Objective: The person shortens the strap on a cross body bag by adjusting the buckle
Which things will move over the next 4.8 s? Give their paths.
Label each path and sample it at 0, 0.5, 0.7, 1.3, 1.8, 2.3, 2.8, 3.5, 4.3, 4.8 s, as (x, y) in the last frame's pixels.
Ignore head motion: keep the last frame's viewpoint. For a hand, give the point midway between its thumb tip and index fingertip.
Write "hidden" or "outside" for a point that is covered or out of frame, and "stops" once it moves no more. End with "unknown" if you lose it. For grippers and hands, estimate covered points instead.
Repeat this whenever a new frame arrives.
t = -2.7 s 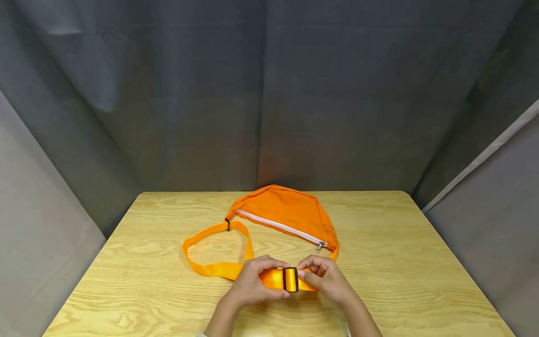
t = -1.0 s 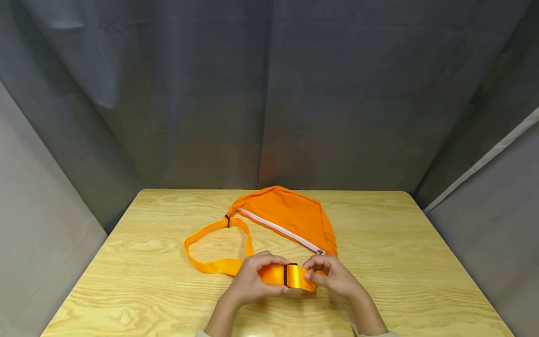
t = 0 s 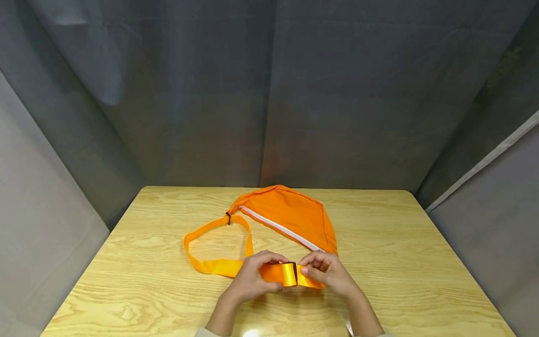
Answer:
left hand: (295, 272) (292, 272) (292, 272) (288, 270) (289, 268) (286, 271) (275, 265) (282, 266) stops
right hand: (308, 266) (306, 265) (306, 266) (294, 270) stops

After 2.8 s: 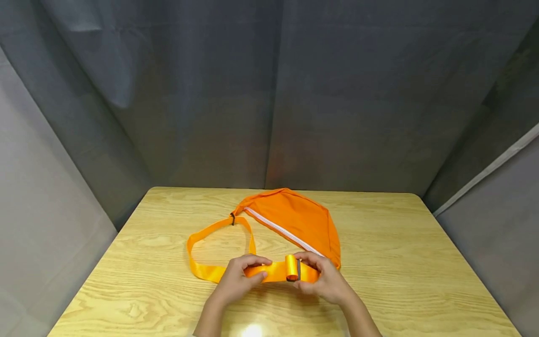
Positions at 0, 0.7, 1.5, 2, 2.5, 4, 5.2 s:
left hand: (278, 267) (285, 268) (286, 267) (285, 268) (280, 265) (290, 268) (303, 280)
right hand: (300, 270) (298, 271) (297, 272) (298, 271) (299, 273) (315, 270) (311, 271)

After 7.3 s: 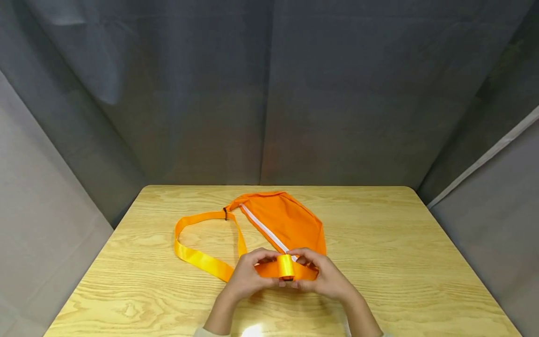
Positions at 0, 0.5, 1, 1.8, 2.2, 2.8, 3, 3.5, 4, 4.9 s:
left hand: (291, 267) (284, 264) (277, 267) (265, 268) (287, 262) (279, 263) (286, 262) (279, 263) (278, 263) (291, 267)

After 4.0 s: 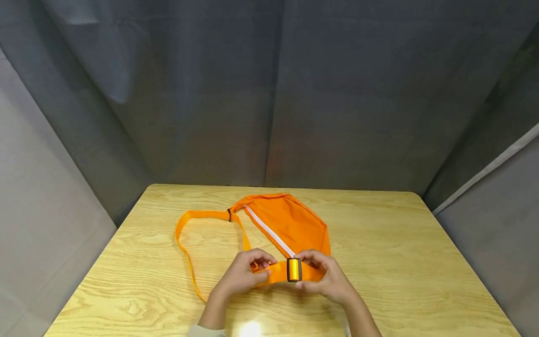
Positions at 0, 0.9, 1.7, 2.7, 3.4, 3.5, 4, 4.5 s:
left hand: (281, 265) (295, 269) (294, 269) (298, 273) (288, 270) (285, 269) (283, 268) (277, 268)
right hand: (303, 269) (300, 269) (315, 267) (301, 272) (302, 273) (302, 272) (304, 271) (306, 270)

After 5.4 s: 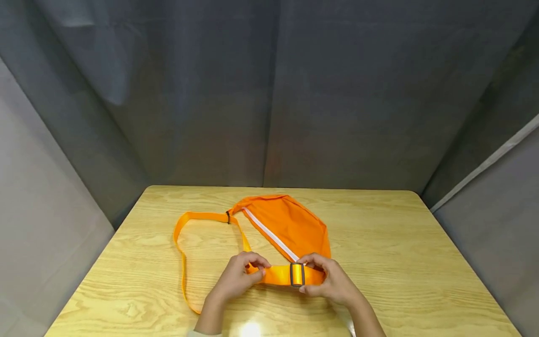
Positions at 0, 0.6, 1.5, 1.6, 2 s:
left hand: (276, 267) (276, 266) (259, 244) (254, 237) (244, 224)
right hand: (306, 274) (308, 271) (301, 272) (298, 272) (292, 268)

